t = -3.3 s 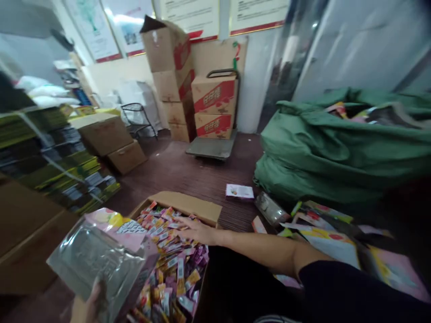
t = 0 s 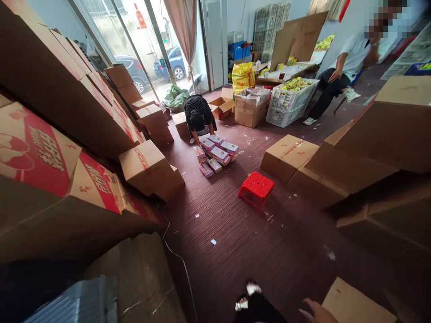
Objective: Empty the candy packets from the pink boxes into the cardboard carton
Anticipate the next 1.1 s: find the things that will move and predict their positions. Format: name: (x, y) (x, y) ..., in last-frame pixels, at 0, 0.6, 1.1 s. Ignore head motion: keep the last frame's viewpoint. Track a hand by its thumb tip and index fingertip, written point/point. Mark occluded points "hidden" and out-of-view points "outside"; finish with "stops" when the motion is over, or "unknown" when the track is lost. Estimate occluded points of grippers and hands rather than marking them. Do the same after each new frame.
right hand: (300, 307)/(302, 308) (270, 210)/(272, 212) (227, 173)/(228, 177)

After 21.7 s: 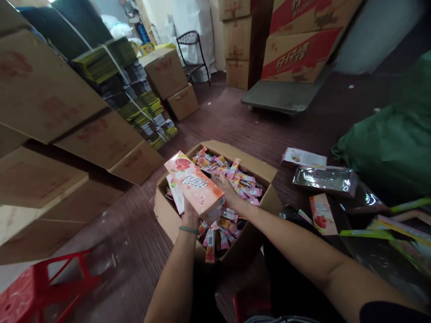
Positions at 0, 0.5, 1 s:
peach-pink candy box with red fruit picture: hidden (201, 184) (206, 174)
right hand: (209, 175)/(210, 179) (220, 171)/(222, 174) (227, 177)/(235, 156)

